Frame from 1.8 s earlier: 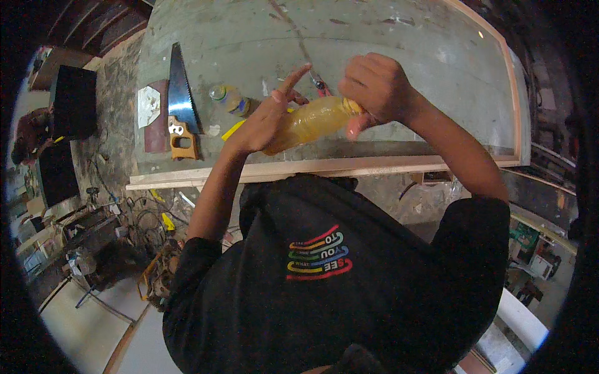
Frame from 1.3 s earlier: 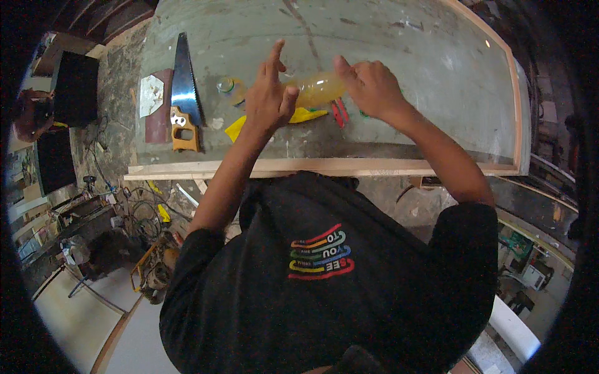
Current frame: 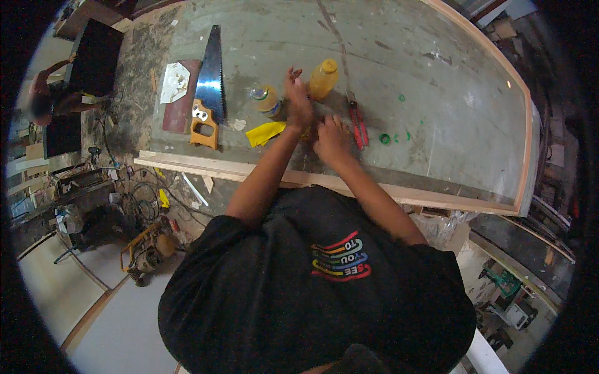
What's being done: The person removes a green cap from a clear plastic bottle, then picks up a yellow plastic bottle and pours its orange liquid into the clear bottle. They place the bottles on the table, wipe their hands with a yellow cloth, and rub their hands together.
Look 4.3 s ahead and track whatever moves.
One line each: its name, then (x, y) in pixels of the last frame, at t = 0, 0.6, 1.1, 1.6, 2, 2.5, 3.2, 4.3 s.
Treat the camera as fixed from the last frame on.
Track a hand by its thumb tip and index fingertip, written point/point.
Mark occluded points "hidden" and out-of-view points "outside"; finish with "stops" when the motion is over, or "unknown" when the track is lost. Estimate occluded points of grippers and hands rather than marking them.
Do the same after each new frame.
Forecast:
yellow cloth: (273, 132) (297, 111) (294, 97) (278, 108) (263, 124) (244, 96) (237, 109) (239, 157)
left hand: (297, 79)/(297, 67) (298, 150)/(303, 121) (279, 151)/(286, 128) (272, 156)/(276, 134) (267, 159)/(264, 127) (273, 113)/(256, 87) (266, 120)/(236, 90) (241, 172)/(206, 104)
right hand: (317, 141)/(318, 126) (314, 148)/(314, 129) (309, 147)/(306, 124) (289, 129)/(296, 88) (283, 122)/(298, 78) (274, 115)/(287, 70) (441, 101)/(452, 81) (274, 152)/(254, 85)

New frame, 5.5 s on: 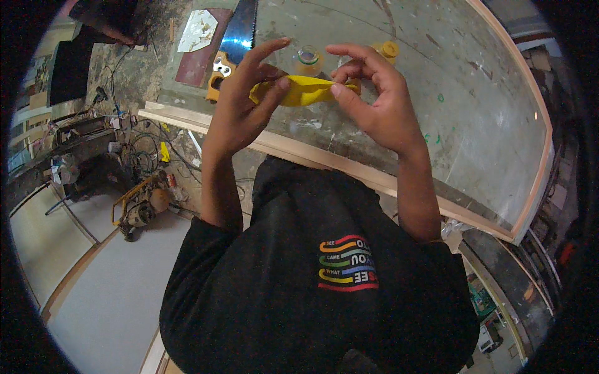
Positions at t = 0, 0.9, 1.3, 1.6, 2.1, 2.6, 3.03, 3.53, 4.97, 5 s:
yellow cloth: (304, 91) (305, 67) (306, 60) (309, 58) (306, 62) (310, 58) (304, 57) (310, 65) (317, 63) (317, 63)
left hand: (286, 81)/(284, 42) (298, 66)/(287, 29) (294, 47)/(286, 29) (293, 48)/(287, 34) (298, 53)/(288, 19) (301, 42)/(292, 8) (300, 42)/(292, 9) (296, 38)/(282, 9) (302, 62)/(288, 30) (303, 65)/(288, 32)
right hand: (338, 88)/(330, 53) (329, 57)/(328, 35) (325, 41)/(326, 27) (325, 38)/(332, 23) (330, 48)/(336, 30) (323, 66)/(328, 32) (319, 74)/(317, 48) (323, 100)/(332, 74) (342, 61)/(335, 55) (342, 60)/(335, 56)

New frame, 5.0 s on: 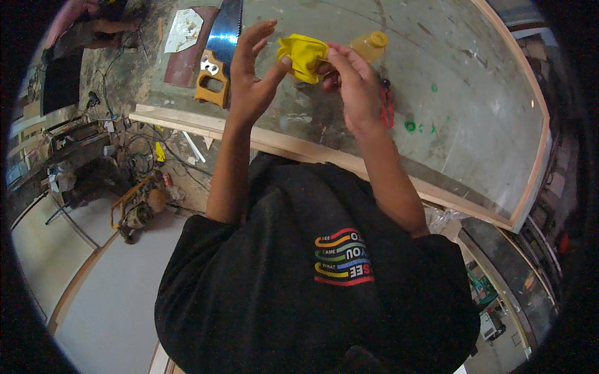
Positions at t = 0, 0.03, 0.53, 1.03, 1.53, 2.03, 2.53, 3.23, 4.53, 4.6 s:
green bottle cap with open top: (410, 126) (410, 126) (410, 126) (410, 126) (410, 126) hidden hidden (369, 80) (306, 48) (306, 49)
left hand: (288, 57)/(272, 24) (289, 59)/(272, 26) (283, 70)/(271, 47) (300, 64)/(279, 28) (317, 58)/(297, 13) (314, 82)/(285, 14) (310, 71)/(278, 18) (297, 66)/(268, 23) (311, 61)/(290, 27) (312, 60)/(290, 26)
right hand: (329, 53)/(323, 48) (329, 53)/(323, 48) (334, 50)/(326, 53) (331, 51)/(323, 53) (365, 80)/(358, 82) (378, 114)/(389, 97) (398, 117)/(410, 101) (391, 75)/(378, 48) (310, 58)/(311, 25) (311, 59)/(310, 23)

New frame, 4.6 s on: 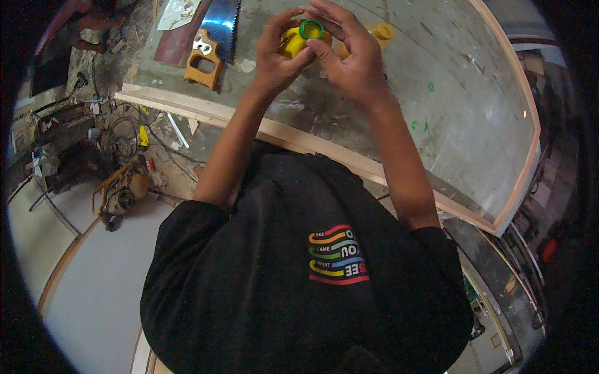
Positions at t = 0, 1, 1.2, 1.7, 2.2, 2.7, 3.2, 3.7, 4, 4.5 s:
yellow cloth: (299, 42) (335, 93) (335, 113) (340, 151) (360, 169) (359, 157) (365, 203) (365, 206) (380, 212) (375, 214)
clear plastic bottle with blue label: hidden hidden hidden (283, 155) (309, 188) (309, 191) (309, 194) (305, 200) (314, 208) (309, 204)
green bottle cap with open top: (312, 30) (368, 90) (374, 108) (383, 160) (386, 151) hidden hidden hidden hidden hidden
left hand: (312, 46)/(293, 9) (338, 141)/(360, 62) (331, 168)/(372, 69) (312, 185)/(373, 125) (356, 187)/(387, 131) (379, 216)/(368, 118) (320, 224)/(388, 189) (340, 235)/(393, 207) (366, 253)/(406, 214) (353, 260)/(395, 214)
right hand: (313, 43)/(317, 6) (360, 109)/(354, 47) (369, 133)/(378, 52) (362, 198)/(369, 118) (366, 182)/(385, 129) (373, 127)/(386, 136) (392, 260)/(419, 192) (378, 236)/(416, 194) (395, 236)/(416, 189) (400, 220)/(417, 196)

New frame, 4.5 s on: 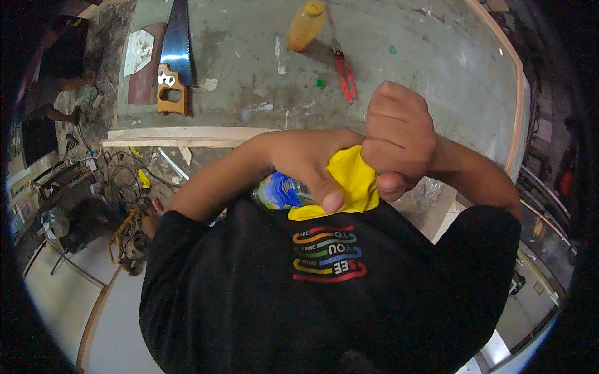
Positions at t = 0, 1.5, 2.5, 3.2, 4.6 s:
yellow cloth: (349, 182) (312, 166) (261, 54) (262, 61) (262, 61)
clear plastic bottle with blue label: (284, 191) (273, 200) (262, 67) (273, 70) (273, 70)
green bottle cap with open top: hidden (366, 158) (256, 41) (265, 45) (265, 45)
left hand: (329, 233)/(378, 179) (322, 228)/(349, 125) (290, 61)/(241, 30) (265, 94)/(217, 56) (388, 69)/(367, 30)
right hand: (368, 178)/(388, 152) (328, 147)/(350, 136) (376, 62)/(380, 74) (371, 81)/(410, 69) (403, 80)/(376, 50)

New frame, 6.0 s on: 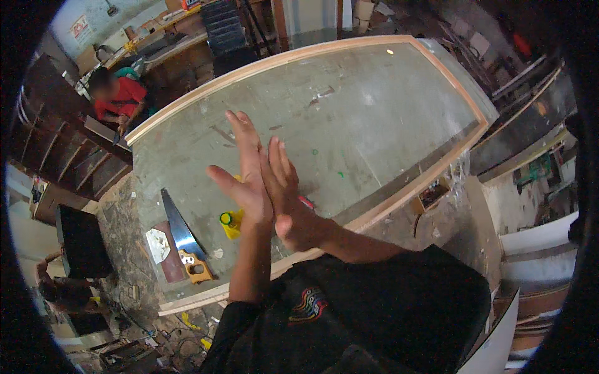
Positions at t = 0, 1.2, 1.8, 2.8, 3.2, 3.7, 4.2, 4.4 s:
left hand: (198, 175)/(234, 115) (296, 244)/(289, 144) (138, 262)/(101, 151) (219, 248)/(142, 114) (179, 240)/(146, 126) (289, 267)/(239, 123) (158, 288)/(118, 123) (194, 268)/(147, 138)
right hand: (279, 223)/(261, 148) (338, 125)/(287, 82) (312, 243)/(215, 205) (275, 293)/(207, 112) (317, 235)/(217, 149) (346, 115)/(265, 33) (303, 259)/(209, 180) (292, 261)/(224, 183)

